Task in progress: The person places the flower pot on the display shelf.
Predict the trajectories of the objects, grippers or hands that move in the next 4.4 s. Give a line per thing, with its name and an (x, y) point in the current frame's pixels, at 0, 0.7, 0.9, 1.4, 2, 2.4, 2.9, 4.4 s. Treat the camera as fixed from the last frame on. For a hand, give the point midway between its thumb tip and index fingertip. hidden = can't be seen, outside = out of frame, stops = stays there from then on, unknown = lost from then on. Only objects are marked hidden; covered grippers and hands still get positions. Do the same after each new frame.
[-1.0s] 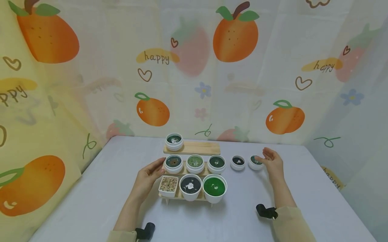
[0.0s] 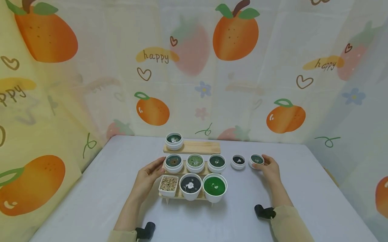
small white pot with teal top: (256, 162) (257, 161) (257, 159) (255, 147) (240, 134) (228, 132) (212, 133) (199, 141)
right hand: (254, 160) (254, 159) (255, 157) (252, 145) (238, 133) (225, 132) (208, 132) (195, 139)

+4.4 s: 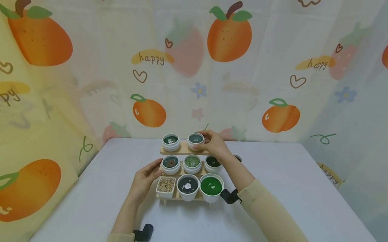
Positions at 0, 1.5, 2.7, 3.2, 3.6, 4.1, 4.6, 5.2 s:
small white pot with black top: (238, 159) (238, 159) (234, 161) (235, 161) (235, 162) (235, 161) (235, 149) (224, 138)
right hand: (192, 139) (235, 140) (232, 158) (231, 160) (231, 160) (232, 160) (231, 148) (221, 137)

